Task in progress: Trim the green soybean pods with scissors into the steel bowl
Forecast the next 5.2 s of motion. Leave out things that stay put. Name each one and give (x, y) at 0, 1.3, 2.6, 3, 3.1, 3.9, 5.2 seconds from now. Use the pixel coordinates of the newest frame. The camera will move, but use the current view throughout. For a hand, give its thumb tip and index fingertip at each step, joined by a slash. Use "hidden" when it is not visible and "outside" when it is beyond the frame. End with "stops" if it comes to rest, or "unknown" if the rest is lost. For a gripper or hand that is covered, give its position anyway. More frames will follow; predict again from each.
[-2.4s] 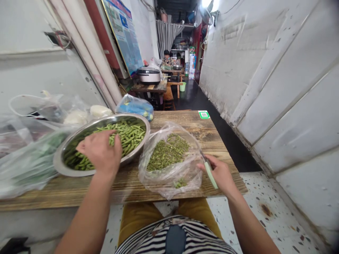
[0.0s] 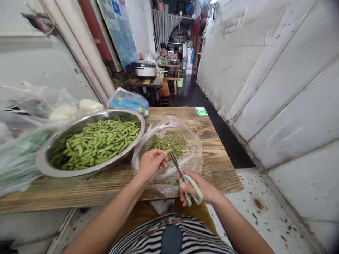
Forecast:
scissors with pale green handles: (183, 177) (185, 172) (196, 162) (197, 165) (197, 165) (191, 163) (190, 169)
left hand: (170, 151)/(166, 156) (171, 155)/(169, 159) (175, 151)/(174, 148) (181, 152)/(181, 152) (182, 149)/(181, 150) (178, 150)/(173, 151) (162, 152)/(163, 149)
right hand: (180, 185)/(178, 181) (177, 185)/(180, 171) (189, 168)/(190, 166) (190, 172)/(191, 166) (190, 171)/(191, 166) (183, 169)/(187, 168) (184, 177)/(188, 177)

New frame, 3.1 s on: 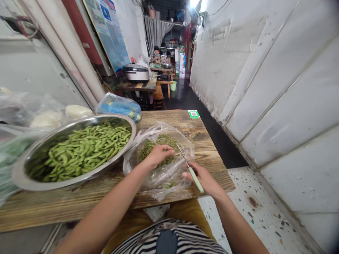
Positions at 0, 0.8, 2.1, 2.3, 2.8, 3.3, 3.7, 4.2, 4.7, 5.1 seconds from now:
scissors with pale green handles: (190, 167) (183, 166) (183, 172) (185, 173) (184, 173) (183, 167) (180, 167) (182, 169) (180, 169) (184, 169)
left hand: (175, 153)/(173, 153) (170, 153)/(165, 155) (155, 156)/(156, 154) (153, 149)/(155, 146) (161, 150)/(160, 153) (167, 150)/(162, 150) (167, 154)/(164, 154) (164, 150)/(159, 151) (162, 152)/(157, 155) (139, 161)/(143, 157)
right hand: (182, 174)/(184, 169) (175, 173)/(179, 172) (177, 181)/(181, 180) (178, 181)/(182, 180) (177, 181)/(181, 179) (176, 175)/(179, 172) (173, 175)/(178, 174) (175, 174)/(176, 175) (172, 175)/(178, 176) (177, 175)/(180, 174)

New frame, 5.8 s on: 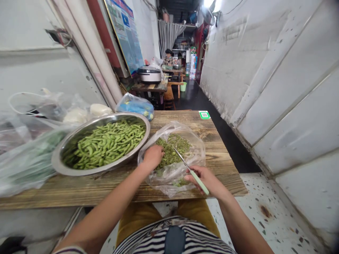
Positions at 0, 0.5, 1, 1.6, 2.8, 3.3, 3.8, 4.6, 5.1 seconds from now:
green soybean pod: hidden (172, 148) (171, 149) (171, 147) (173, 158) hidden hidden hidden hidden
left hand: (162, 153)/(162, 154) (173, 151)/(172, 150) (175, 153)/(173, 150) (173, 148)/(169, 147) (176, 158)/(173, 165) (149, 157)/(159, 148) (168, 146)/(169, 143) (176, 151)/(172, 151) (176, 153)/(174, 153)

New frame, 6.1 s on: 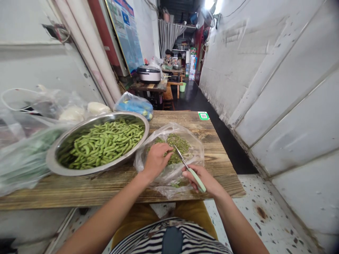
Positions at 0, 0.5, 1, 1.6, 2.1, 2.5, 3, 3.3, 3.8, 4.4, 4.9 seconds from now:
scissors with pale green handles: (188, 168) (187, 170) (186, 170) (190, 170) (194, 169) (195, 168) (196, 176) (188, 178) stops
left hand: (172, 153)/(174, 151) (171, 147)/(166, 147) (173, 150)/(168, 152) (141, 159)/(142, 147) (166, 152)/(166, 152) (177, 192)/(179, 192) (170, 175)/(172, 174) (171, 165)/(170, 168) (173, 163)/(171, 168) (171, 159)/(166, 158) (172, 161)/(166, 160)
right hand: (182, 174)/(183, 174) (180, 176)/(181, 173) (178, 177)/(181, 177) (183, 177)/(185, 174) (186, 174)/(187, 169) (188, 173)/(189, 169) (188, 185)/(190, 174) (181, 191)/(184, 180) (180, 189)/(182, 184) (181, 189)/(181, 182) (180, 187)/(183, 185)

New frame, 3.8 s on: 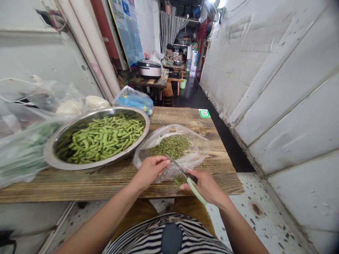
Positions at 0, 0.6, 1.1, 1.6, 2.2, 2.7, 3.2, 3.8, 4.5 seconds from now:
scissors with pale green handles: (187, 176) (189, 175) (187, 174) (188, 174) (224, 152) (212, 148) (210, 147) (211, 147) (202, 170)
left hand: (174, 160)/(171, 164) (172, 155)/(166, 155) (173, 157)/(167, 157) (172, 157)/(166, 157) (109, 136)/(101, 123) (164, 192)/(173, 184) (160, 148)/(162, 146) (156, 146)/(161, 142) (174, 153)/(175, 149)
right hand: (180, 186)/(182, 180) (182, 185)/(181, 179) (181, 184)/(184, 181) (181, 185)/(182, 183) (216, 155)/(217, 151) (213, 151)/(215, 149) (212, 151)/(213, 148) (212, 151)/(213, 148) (197, 180)/(197, 170)

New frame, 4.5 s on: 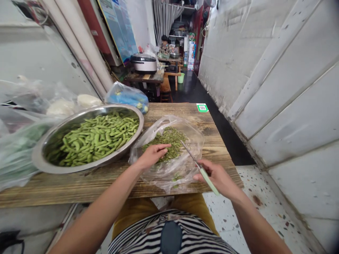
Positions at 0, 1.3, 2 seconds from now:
scissors with pale green handles: (200, 167) (185, 172) (182, 172)
right hand: (194, 177)/(195, 167) (178, 182)/(181, 177) (175, 183)/(178, 179)

